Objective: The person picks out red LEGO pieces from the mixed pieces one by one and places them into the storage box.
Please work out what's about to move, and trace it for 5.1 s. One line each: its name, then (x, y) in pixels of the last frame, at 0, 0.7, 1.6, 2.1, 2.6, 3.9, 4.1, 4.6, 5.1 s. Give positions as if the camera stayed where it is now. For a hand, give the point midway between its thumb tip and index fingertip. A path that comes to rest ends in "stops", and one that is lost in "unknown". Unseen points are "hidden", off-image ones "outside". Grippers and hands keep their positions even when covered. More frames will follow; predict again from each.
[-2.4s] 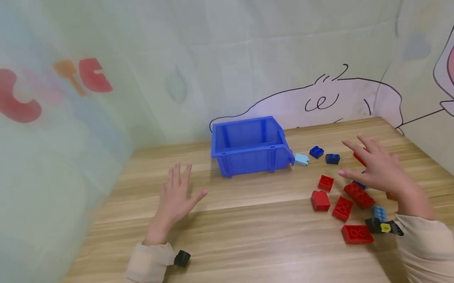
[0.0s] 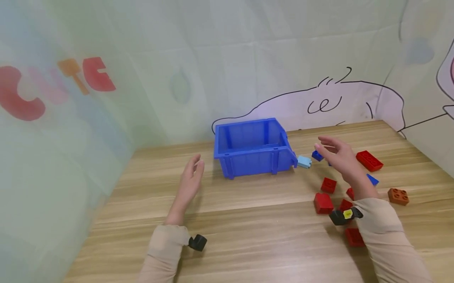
blue plastic storage box: (253, 148) (253, 148) (253, 148) (253, 148) (253, 147) (253, 158) (255, 161) (256, 170) (257, 181)
left hand: (193, 157) (199, 152) (211, 148) (213, 148) (214, 149) (212, 161) (213, 166) (212, 176) (210, 188)
right hand: (308, 141) (296, 141) (280, 143) (280, 144) (280, 146) (282, 156) (285, 159) (287, 168) (290, 180)

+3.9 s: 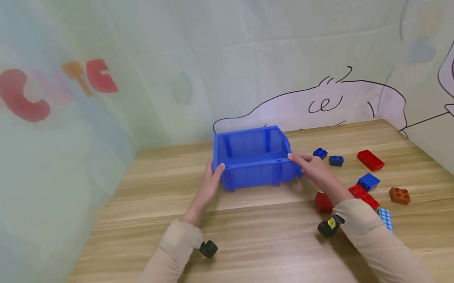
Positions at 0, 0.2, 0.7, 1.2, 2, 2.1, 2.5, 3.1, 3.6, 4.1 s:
blue plastic storage box: (254, 157) (255, 161) (257, 170) (257, 181) (258, 200) (258, 203) stops
left hand: (213, 161) (213, 165) (213, 175) (211, 187) (209, 210) stops
right hand: (283, 156) (286, 159) (287, 167) (290, 180) (297, 200) (298, 202) (298, 205) (302, 201) (322, 178) (359, 154)

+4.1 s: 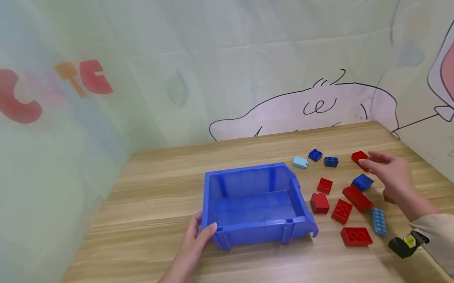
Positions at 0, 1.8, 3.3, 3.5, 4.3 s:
long red LEGO brick: (362, 160) (364, 161) (346, 152) (341, 152) (323, 153)
right hand: (353, 155) (359, 164) (340, 156) unknown

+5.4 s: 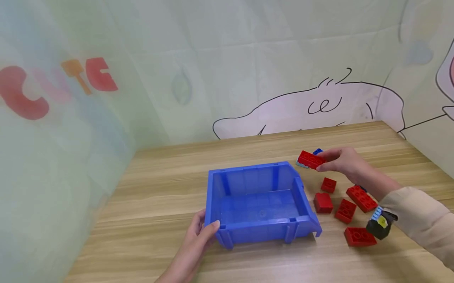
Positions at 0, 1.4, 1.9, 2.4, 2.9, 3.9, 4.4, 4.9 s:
long red LEGO brick: (311, 161) (304, 171) (295, 176) (286, 182) (282, 189) (271, 199) stops
right hand: (306, 161) (299, 171) (291, 175) (282, 181) (277, 187) (267, 196) stops

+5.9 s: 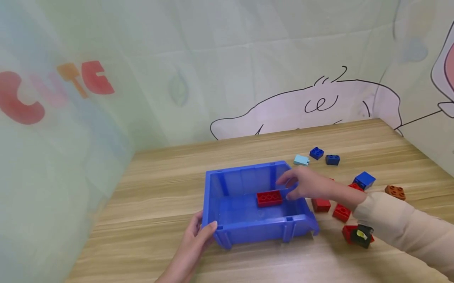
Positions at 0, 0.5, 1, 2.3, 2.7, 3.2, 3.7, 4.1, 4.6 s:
square red LEGO brick: (321, 204) (321, 204) (321, 204) (321, 204) (319, 200) (318, 200) (317, 200) (317, 194) (314, 190)
right hand: (273, 189) (284, 186) (299, 181) (311, 196) (309, 199) (308, 199) (308, 199) (307, 193) (307, 188)

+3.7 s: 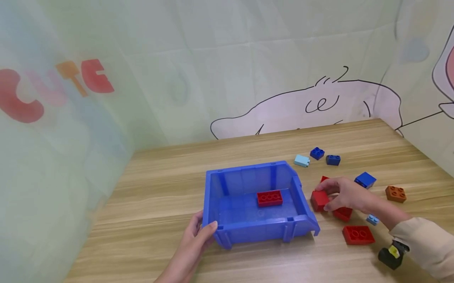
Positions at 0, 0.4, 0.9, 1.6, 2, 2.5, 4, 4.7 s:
square red LEGO brick: (320, 200) (320, 195) (318, 190) (315, 185) (311, 185) (307, 185) (293, 197) (288, 202)
right hand: (309, 199) (308, 194) (308, 188) (304, 184) (301, 183) (296, 183) (282, 195) (278, 202)

